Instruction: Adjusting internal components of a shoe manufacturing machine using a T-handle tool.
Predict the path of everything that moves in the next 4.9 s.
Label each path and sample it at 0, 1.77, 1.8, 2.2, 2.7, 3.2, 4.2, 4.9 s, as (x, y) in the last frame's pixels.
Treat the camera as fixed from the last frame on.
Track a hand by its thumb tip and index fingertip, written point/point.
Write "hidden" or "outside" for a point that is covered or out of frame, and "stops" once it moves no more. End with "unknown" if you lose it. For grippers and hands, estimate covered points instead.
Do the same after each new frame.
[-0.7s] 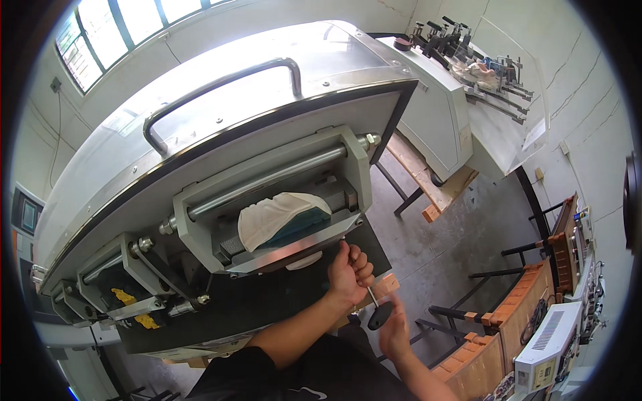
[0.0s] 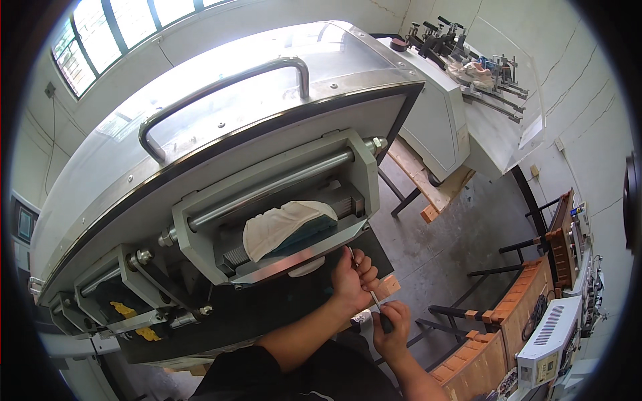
left hand: (346, 244)/(357, 262) (354, 244)/(358, 259) (353, 245)/(358, 260) (354, 243)/(359, 260) (354, 242)/(359, 259) (354, 241)/(358, 257) (354, 242)/(357, 252) (356, 241)/(356, 248)
right hand: (373, 325)/(382, 310) (389, 317)/(404, 295) (390, 316)/(407, 294) (401, 311)/(387, 303) (422, 311)/(392, 303) (381, 317)/(391, 301) (402, 312)/(398, 298) (410, 305)/(393, 300)

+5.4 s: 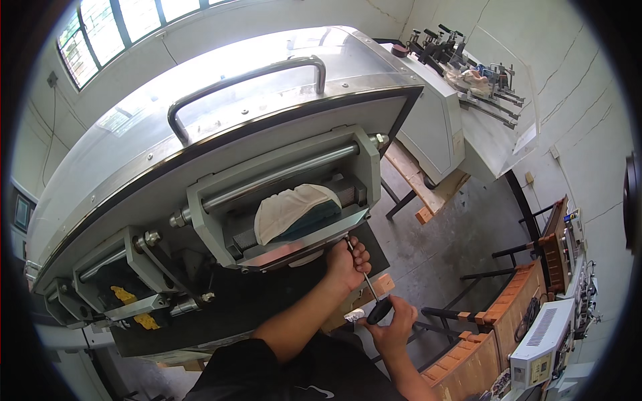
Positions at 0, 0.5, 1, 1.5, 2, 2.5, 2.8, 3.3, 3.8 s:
T-handle wrench with black grip: (372, 289) (374, 289) (373, 289) (372, 290) (371, 292) (370, 286) (368, 284) (369, 280) (368, 317)
left hand: (353, 238)/(352, 243) (352, 238)/(353, 241) (351, 236)/(353, 242) (351, 243)/(360, 262) (346, 238)/(360, 255) (342, 236)/(358, 254) (342, 232)/(357, 250) (346, 234)/(360, 242) (357, 292)/(365, 290)
right hand: (360, 321)/(393, 298) (395, 301)/(398, 289) (403, 294)/(384, 289) (367, 316)/(386, 297) (401, 289)/(376, 283) (370, 310)/(368, 294) (357, 319)/(359, 298) (382, 305)/(370, 273) (364, 343)/(371, 318)

